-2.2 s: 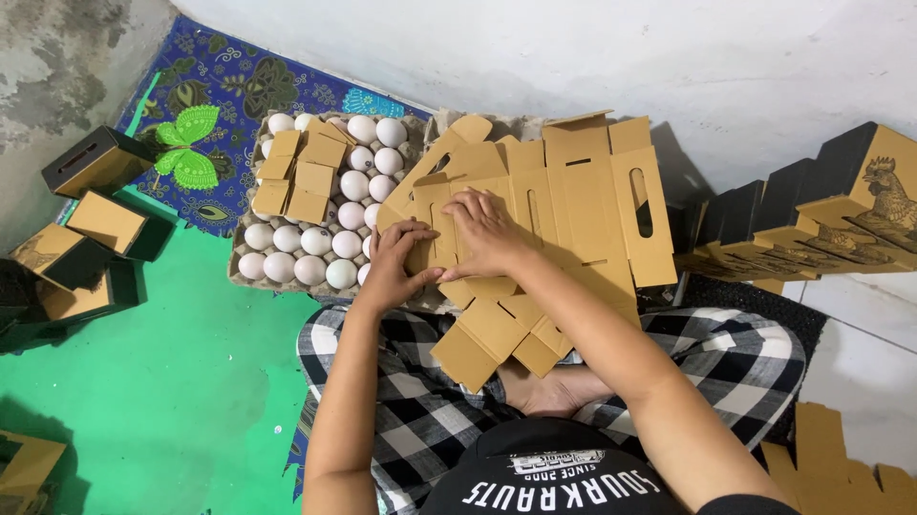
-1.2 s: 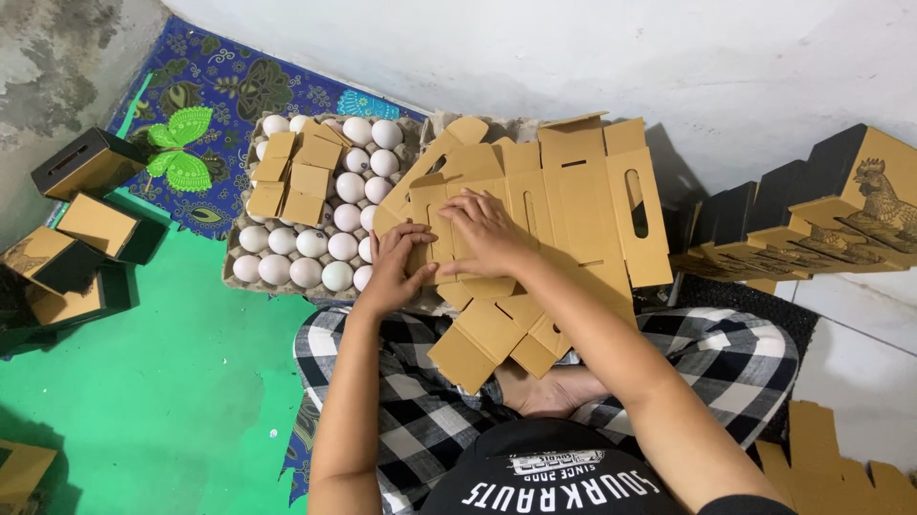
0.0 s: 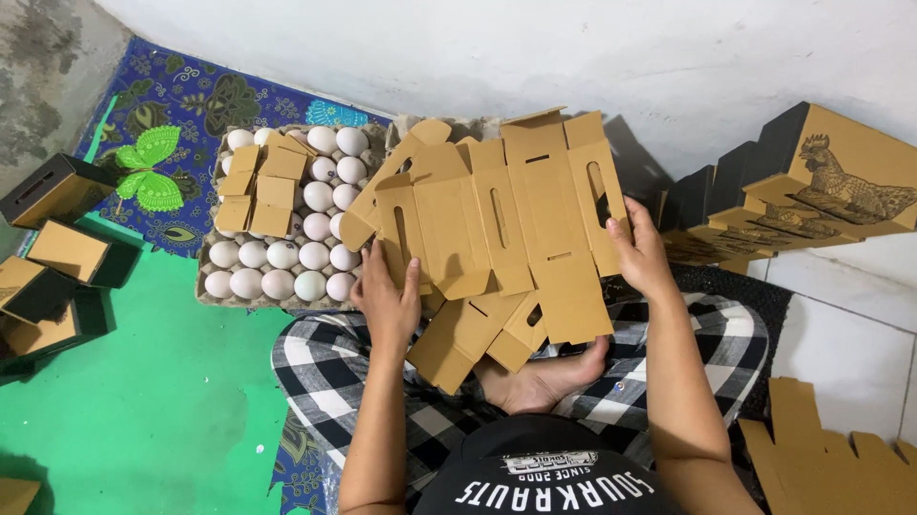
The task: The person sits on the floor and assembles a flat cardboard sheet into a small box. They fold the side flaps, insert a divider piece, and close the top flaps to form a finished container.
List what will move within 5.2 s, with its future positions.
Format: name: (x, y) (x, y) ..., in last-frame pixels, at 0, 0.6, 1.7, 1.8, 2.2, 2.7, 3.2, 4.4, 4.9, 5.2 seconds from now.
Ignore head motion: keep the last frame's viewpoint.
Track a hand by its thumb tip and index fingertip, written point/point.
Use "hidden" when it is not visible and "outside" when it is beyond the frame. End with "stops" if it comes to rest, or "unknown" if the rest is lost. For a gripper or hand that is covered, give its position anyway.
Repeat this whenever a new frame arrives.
brown cardboard box being folded: (504, 220) (508, 215) (429, 207) (426, 207) (425, 207) (438, 220) (434, 214) (443, 209) (451, 191) (457, 189)
left hand: (416, 257)/(378, 240) (410, 267)/(397, 229) (475, 220)/(462, 190) (481, 211)/(461, 175) (480, 217)/(452, 177) (497, 240)/(464, 193) (446, 234)/(456, 204) (444, 266)/(438, 266) (490, 247)/(478, 247) (498, 239)/(494, 236)
right hand: (607, 219)/(618, 199) (628, 223)/(629, 199) (486, 191)/(479, 159) (476, 202)/(474, 163) (475, 209)/(479, 166) (421, 179)/(432, 130) (530, 195)/(499, 171) (546, 232)/(546, 238) (535, 227)/(536, 232) (529, 231)/(532, 234)

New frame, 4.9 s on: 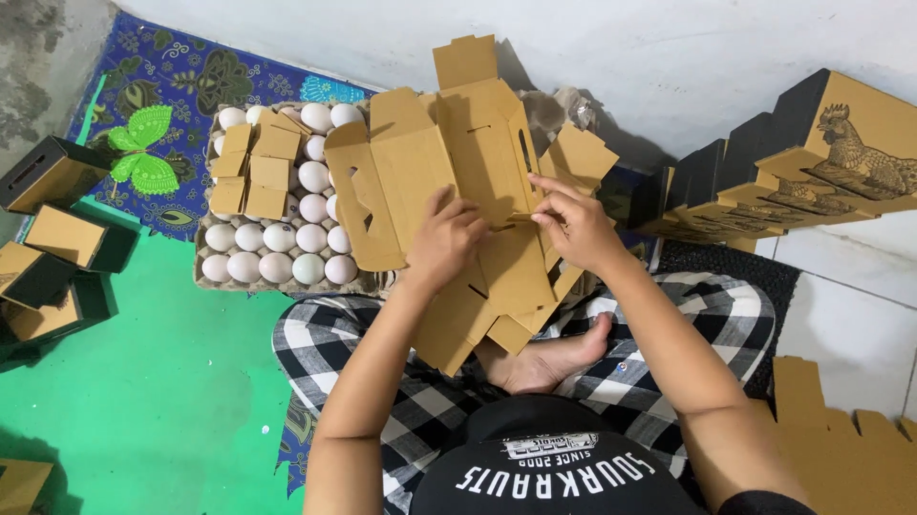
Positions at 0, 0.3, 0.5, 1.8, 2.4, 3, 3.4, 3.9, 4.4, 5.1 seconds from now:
left hand: (491, 233)/(479, 232) (499, 224)/(495, 221) (501, 221)/(496, 218) (502, 222)/(503, 192) (453, 209)/(438, 157) (488, 223)/(483, 179) (503, 228)/(495, 205) (509, 230)/(494, 210) (510, 229)/(492, 217) (510, 231)/(490, 222)
right hand: (537, 211)/(539, 216) (531, 215)/(535, 218) (531, 214)/(535, 218) (536, 282)/(523, 217) (508, 208)/(534, 212) (506, 187)/(517, 176) (505, 189)/(516, 201) (501, 187)/(524, 213) stops

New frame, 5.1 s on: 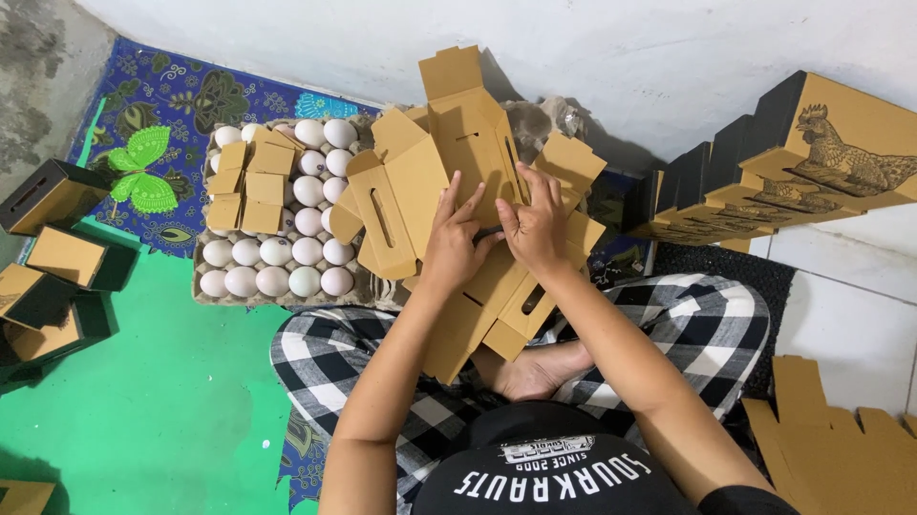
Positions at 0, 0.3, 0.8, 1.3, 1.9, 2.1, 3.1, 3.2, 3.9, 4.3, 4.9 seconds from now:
brown cardboard box being folded: (449, 173) (448, 174) (445, 173) (436, 184) (450, 177) (440, 193) (492, 191) (497, 192) (486, 191) stops
left hand: (502, 239)/(483, 231) (501, 239)/(482, 232) (496, 247)/(481, 208) (542, 254)/(501, 200) (480, 266)/(476, 262) (433, 292)/(433, 276) (404, 200)/(420, 161) (402, 210)/(421, 164) (459, 270)/(450, 251) (463, 255)/(454, 253) (475, 245)/(472, 243)
right hand: (494, 199)/(517, 224) (495, 199)/(517, 223) (495, 202)/(506, 214) (558, 200)/(542, 181) (595, 194)/(573, 176) (622, 184)/(603, 163) (561, 214)/(568, 196) (564, 215)/(571, 200) (544, 222)/(530, 224) (515, 236)/(519, 236) (495, 233)/(509, 234)

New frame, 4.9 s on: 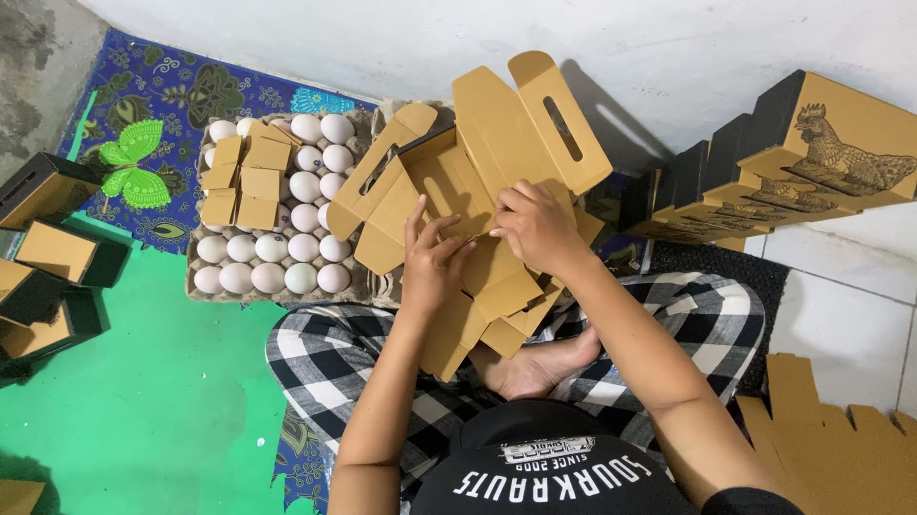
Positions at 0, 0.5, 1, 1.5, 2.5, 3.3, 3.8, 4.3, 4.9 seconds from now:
left hand: (472, 243)/(469, 241) (479, 238)/(474, 236) (478, 238)/(475, 237) (459, 233)/(478, 230) (492, 250)/(461, 201) (487, 240)/(459, 203) (487, 238)/(462, 219) (488, 245)/(464, 226) (488, 248)/(467, 228)
right hand: (491, 230)/(506, 232) (480, 240)/(493, 235) (527, 316)/(497, 238) (500, 247)/(507, 228) (481, 211)/(486, 205) (481, 229)/(487, 215) (475, 224)/(489, 167) (492, 244)/(485, 230) (478, 238)/(493, 241)

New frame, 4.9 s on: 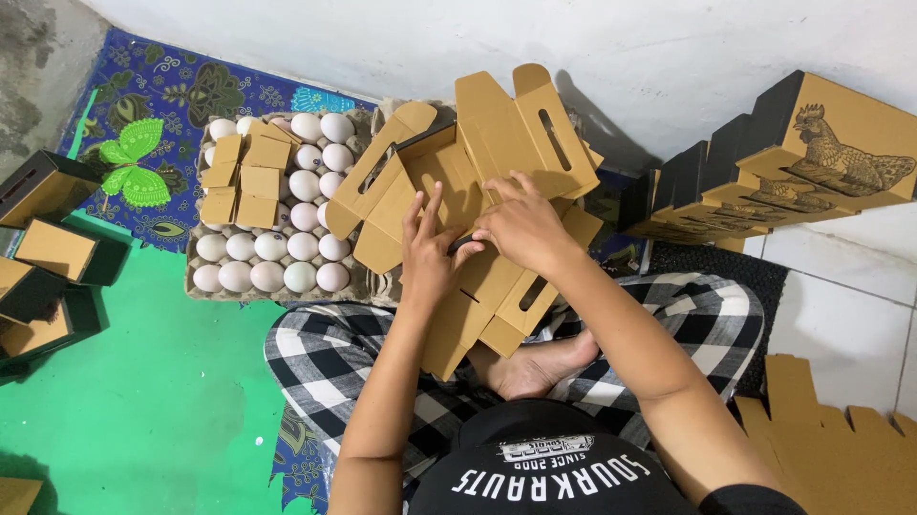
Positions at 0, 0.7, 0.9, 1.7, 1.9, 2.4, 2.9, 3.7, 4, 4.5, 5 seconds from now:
brown cardboard box being folded: (483, 172) (485, 173) (485, 176) (488, 174) (487, 174) (501, 191) (495, 206) (479, 190) stops
left hand: (486, 246)/(466, 226) (487, 248)/(468, 231) (488, 246)/(467, 240) (534, 356)/(502, 300) (524, 346)/(509, 285) (525, 268)/(508, 274) (432, 205)/(434, 198) (446, 217)/(419, 196) (439, 221)/(420, 197) (424, 204)/(430, 191) (429, 240)/(417, 200)
right hand: (477, 236)/(492, 239) (480, 236)/(491, 241) (484, 235)/(492, 244) (490, 236)/(505, 241) (488, 236)/(502, 238) (517, 246)/(518, 239) (510, 263)/(512, 232) (533, 218)/(540, 183) (535, 206)/(538, 175) (528, 199)/(531, 174) (545, 214)/(535, 175)

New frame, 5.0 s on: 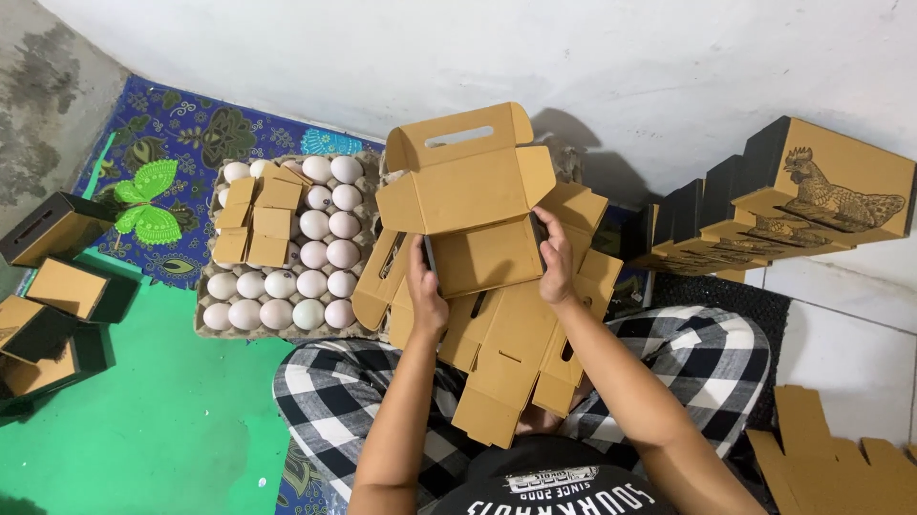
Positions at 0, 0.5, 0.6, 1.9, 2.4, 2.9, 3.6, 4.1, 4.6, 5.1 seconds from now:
small cardboard divider strip: (274, 222) (274, 222) (274, 222) (268, 227) (270, 226) (353, 230) (504, 267) (496, 285) (497, 286) (494, 294)
left hand: (433, 271)/(420, 231) (405, 275)/(421, 232) (404, 277)/(419, 233) (307, 251)/(265, 248) (302, 249)/(251, 241) (382, 266)/(356, 246) (475, 280)/(472, 262) (474, 280)/(472, 277) (472, 283)/(472, 286) (470, 285)/(469, 291)
right hand: (544, 245)/(534, 206) (552, 245)/(533, 211) (552, 246)/(533, 211) (581, 255)/(562, 200) (574, 256)/(557, 201) (582, 245)/(582, 202) (519, 258)/(531, 262) (508, 266)/(521, 256) (511, 266)/(524, 252) (512, 266)/(517, 264)

